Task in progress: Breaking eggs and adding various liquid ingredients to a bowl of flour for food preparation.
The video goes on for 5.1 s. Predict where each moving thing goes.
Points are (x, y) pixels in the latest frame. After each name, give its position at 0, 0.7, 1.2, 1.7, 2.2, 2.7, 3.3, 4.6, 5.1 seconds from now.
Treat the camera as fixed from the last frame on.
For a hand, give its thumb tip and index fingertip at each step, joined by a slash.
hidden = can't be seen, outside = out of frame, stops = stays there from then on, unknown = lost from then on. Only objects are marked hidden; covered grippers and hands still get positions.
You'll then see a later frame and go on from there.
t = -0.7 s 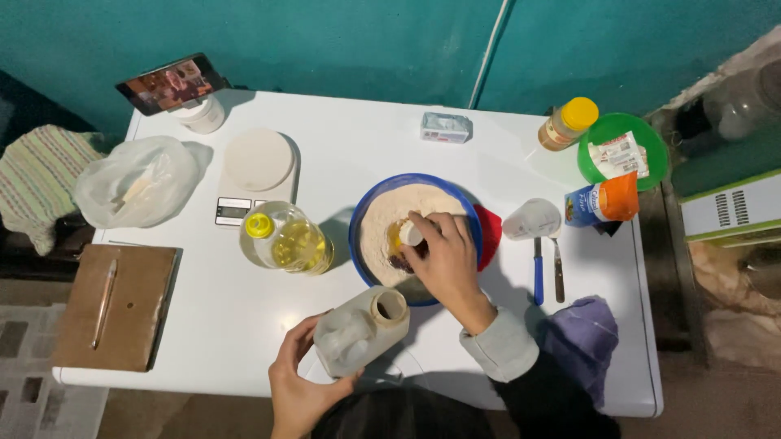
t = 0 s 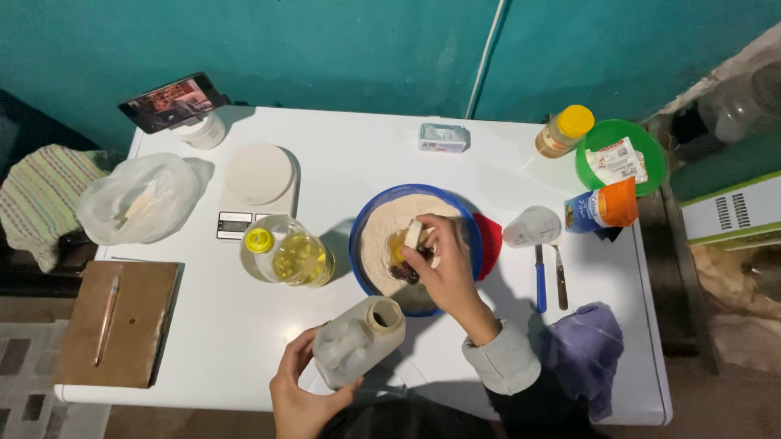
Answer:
translucent plastic jug: (356, 341) (356, 340) (354, 344) (354, 341) (355, 340) (359, 341) (369, 298) stops
white jug cap: (415, 234) (424, 238) (418, 236) (418, 237) (424, 239) (422, 249) (409, 264) (415, 268) (417, 264)
left hand: (357, 376)/(321, 328) (359, 380)/(322, 333) (358, 381)/(320, 334) (357, 380)/(318, 333) (358, 376)/(320, 330) (361, 379)/(322, 330) (372, 339)/(332, 284) (370, 334)/(336, 278) (370, 333)/(335, 283)
right hand: (408, 250)/(422, 219) (413, 260)/(416, 230) (419, 254)/(418, 227) (411, 256)/(418, 228) (421, 252)/(426, 224) (419, 265)/(424, 235) (420, 287)/(398, 242) (413, 303)/(410, 247) (410, 292)/(412, 248)

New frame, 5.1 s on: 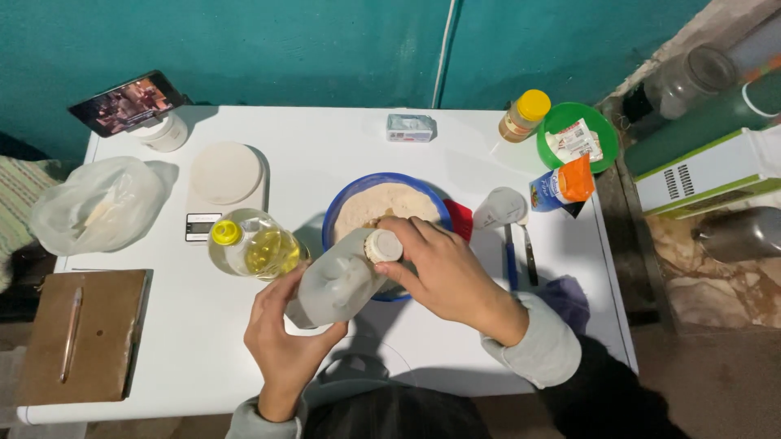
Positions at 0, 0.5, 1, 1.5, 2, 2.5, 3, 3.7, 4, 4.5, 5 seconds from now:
translucent plastic jug: (339, 280) (373, 273) (415, 243) (502, 81) (490, 119) (489, 110) stops
white jug cap: (384, 245) (447, 183) (502, 129) (549, 81) (503, 120) (508, 103) stops
clear plastic measuring cup: (502, 209) (502, 209) (502, 209) (502, 209) (502, 209) (502, 209) (502, 209) (497, 209) (498, 202) (473, 199) (431, 181)
left hand: (342, 315)/(304, 268) (379, 310)/(344, 255) (398, 305)/(340, 238) (345, 304)/(318, 269) (354, 303)/(348, 272) (356, 316)/(359, 300) (357, 326)/(354, 304) (325, 321)/(312, 291) (321, 318)/(309, 291) (287, 298)/(241, 300) (293, 247)/(256, 227)
right hand: (376, 270)/(377, 228) (394, 278)/(395, 237) (428, 243)/(443, 217) (524, 16)/(543, 39) (495, 76)/(513, 87) (513, 90)/(514, 84) (430, 249)/(427, 247) (481, 211)/(541, 187) (498, 200)/(546, 182) (490, 185)/(509, 170) (430, 177)/(433, 145)

